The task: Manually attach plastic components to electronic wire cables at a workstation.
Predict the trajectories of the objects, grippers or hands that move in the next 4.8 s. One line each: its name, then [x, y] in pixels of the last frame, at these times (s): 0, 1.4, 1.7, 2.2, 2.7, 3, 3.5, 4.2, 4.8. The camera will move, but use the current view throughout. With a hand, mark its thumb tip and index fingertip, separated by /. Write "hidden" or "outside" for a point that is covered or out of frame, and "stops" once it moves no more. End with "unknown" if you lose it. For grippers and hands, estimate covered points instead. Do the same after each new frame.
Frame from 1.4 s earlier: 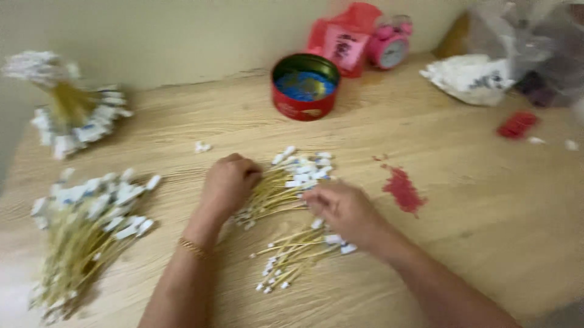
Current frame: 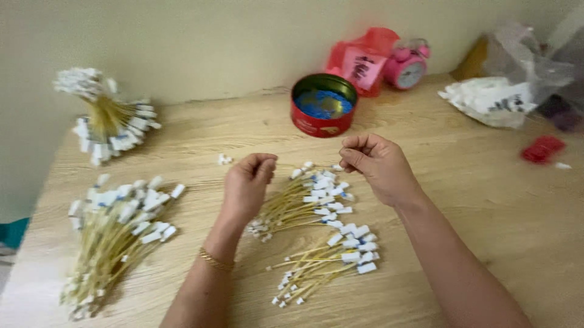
yellow wire with white connectors: hidden hidden hidden hidden hidden hidden hidden [307, 171] [300, 161]
left hand: [272, 162]/[276, 161] [284, 162]/[280, 148] [288, 165]/[283, 148] [291, 168]/[289, 151] [289, 167]/[288, 149] [289, 167]/[288, 150] [292, 168]/[293, 148] [288, 187]/[285, 185] [284, 171]/[283, 167]
right hand: [347, 151]/[345, 149] [298, 167]/[296, 162] [297, 169]/[297, 162] [299, 173]/[300, 169] [300, 173]/[300, 168] [298, 173]/[296, 166] [302, 168]/[297, 164] [364, 189]/[363, 184] [393, 176]/[401, 177]

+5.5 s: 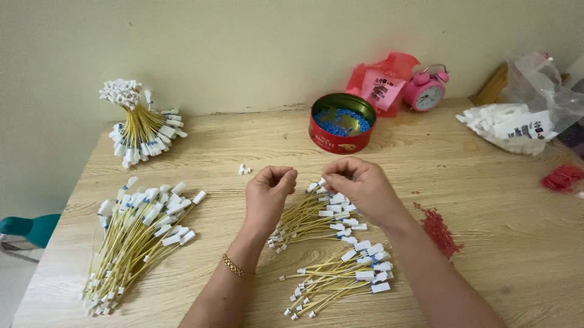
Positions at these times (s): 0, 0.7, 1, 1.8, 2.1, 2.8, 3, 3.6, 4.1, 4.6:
yellow wire with white connectors: [308, 176] [309, 176] [310, 180] [310, 189] [311, 252] hidden hidden hidden hidden hidden
yellow wire with white connectors: hidden hidden hidden hidden hidden hidden hidden [296, 194] [302, 182] [315, 179]
left hand: [294, 173]/[293, 174] [303, 175]/[300, 165] [304, 178]/[302, 165] [304, 189]/[307, 169] [275, 214]/[271, 202] [275, 213]/[274, 210] [274, 208]/[272, 206] [278, 203]/[277, 200] [295, 178]/[297, 177] [302, 171]/[306, 170]
right hand: [329, 177]/[325, 174] [313, 178]/[313, 171] [314, 181]/[314, 176] [313, 191]/[310, 188] [311, 246]/[312, 246] [412, 190]/[415, 187] [410, 188]/[413, 188] [332, 183]/[328, 179] [309, 189]/[306, 183] [319, 181]/[319, 176]

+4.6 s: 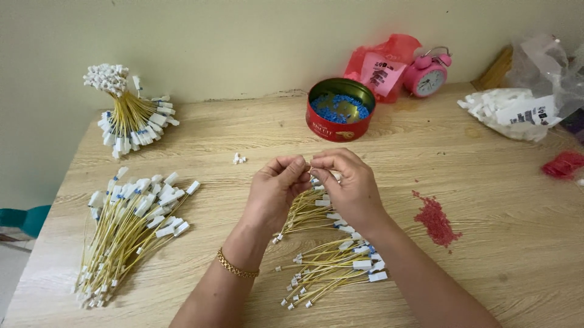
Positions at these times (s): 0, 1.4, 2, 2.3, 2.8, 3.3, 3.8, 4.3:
yellow wire with white connectors: [310, 169] [304, 179] [322, 240] [331, 269] stops
left hand: [296, 161]/[300, 160] [298, 178]/[303, 166] [256, 211]/[252, 206] [258, 208]/[255, 206] [254, 208]/[250, 210] [251, 210]/[247, 211] [262, 215]/[257, 212] [258, 209]/[256, 208]
right hand: [313, 170]/[314, 166] [311, 182]/[305, 179] [420, 180]/[422, 176] [413, 181]/[415, 182] [393, 165]/[396, 165] [338, 180]/[332, 174] [331, 180]/[326, 176] [329, 183]/[324, 179]

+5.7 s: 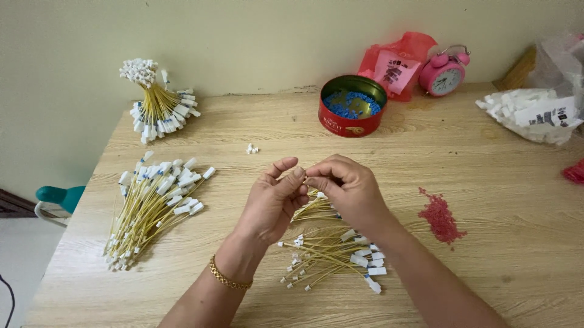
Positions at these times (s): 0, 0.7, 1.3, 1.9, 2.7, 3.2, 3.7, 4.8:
yellow wire with white connectors: [306, 178] [307, 220] hidden hidden hidden hidden hidden hidden
yellow wire with white connectors: hidden hidden [286, 185] [286, 183] [312, 166] [311, 168] [314, 173] [321, 234]
left hand: [296, 171]/[295, 161] [281, 182]/[281, 173] [267, 196]/[263, 193] [262, 186]/[256, 185] [294, 166]/[300, 165] [301, 166]/[306, 168] [307, 171]/[305, 159] [270, 210]/[264, 203]
right hand: [311, 179]/[308, 175] [300, 224]/[297, 221] [424, 181]/[425, 177] [419, 181]/[424, 184] [331, 173]/[325, 166] [316, 170]/[316, 165] [319, 173]/[318, 171] [327, 238]/[321, 234]

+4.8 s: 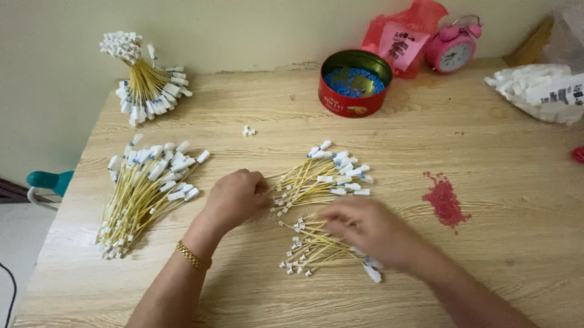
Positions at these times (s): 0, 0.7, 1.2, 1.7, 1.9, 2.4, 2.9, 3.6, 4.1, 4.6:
yellow wire with white connectors: hidden [290, 172] [301, 164] [325, 156] [329, 156] [326, 153] [327, 152] [321, 157] [315, 157] [316, 156]
left hand: [268, 196]/[262, 189] [269, 192]/[266, 188] [272, 171]/[271, 166] [293, 159]/[294, 157] [303, 157]/[303, 158] [312, 159]/[313, 156] [312, 161]/[315, 160] [309, 159]/[312, 159] [302, 152]/[303, 143] [308, 156]/[309, 141]
right hand: [328, 225]/[322, 221] [428, 172]/[433, 170] [428, 161]/[434, 164] [379, 150]/[375, 146] [356, 153]/[348, 151] [348, 149]/[337, 148] [347, 147]/[338, 147] [335, 154]/[327, 151] [331, 155]/[324, 153] [319, 158]/[319, 153]

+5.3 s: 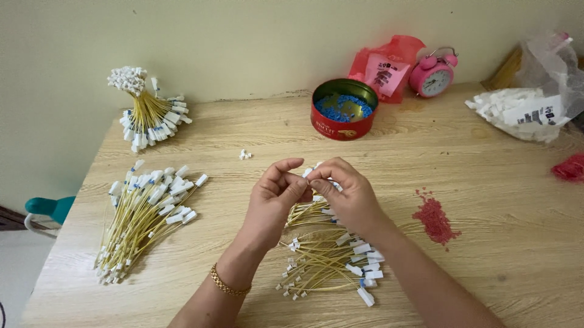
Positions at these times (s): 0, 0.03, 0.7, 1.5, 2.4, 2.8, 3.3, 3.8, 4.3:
yellow wire with white connectors: hidden hidden hidden [276, 189] [274, 164] [283, 152] [313, 172] [306, 176] [307, 174]
left hand: [301, 180]/[301, 162] [301, 180]/[301, 162] [288, 177]/[290, 163] [255, 199]/[248, 195] [263, 161]/[255, 160] [259, 151]/[253, 152] [284, 168]/[287, 166] [292, 173]/[297, 172] [296, 174]/[293, 165]
right hand: [313, 181]/[311, 178] [315, 180]/[311, 179] [313, 195]/[310, 195] [435, 184]/[436, 182] [424, 182]/[426, 186] [433, 176]/[436, 177] [381, 162]/[376, 157] [316, 175]/[311, 173] [313, 178]/[312, 173]

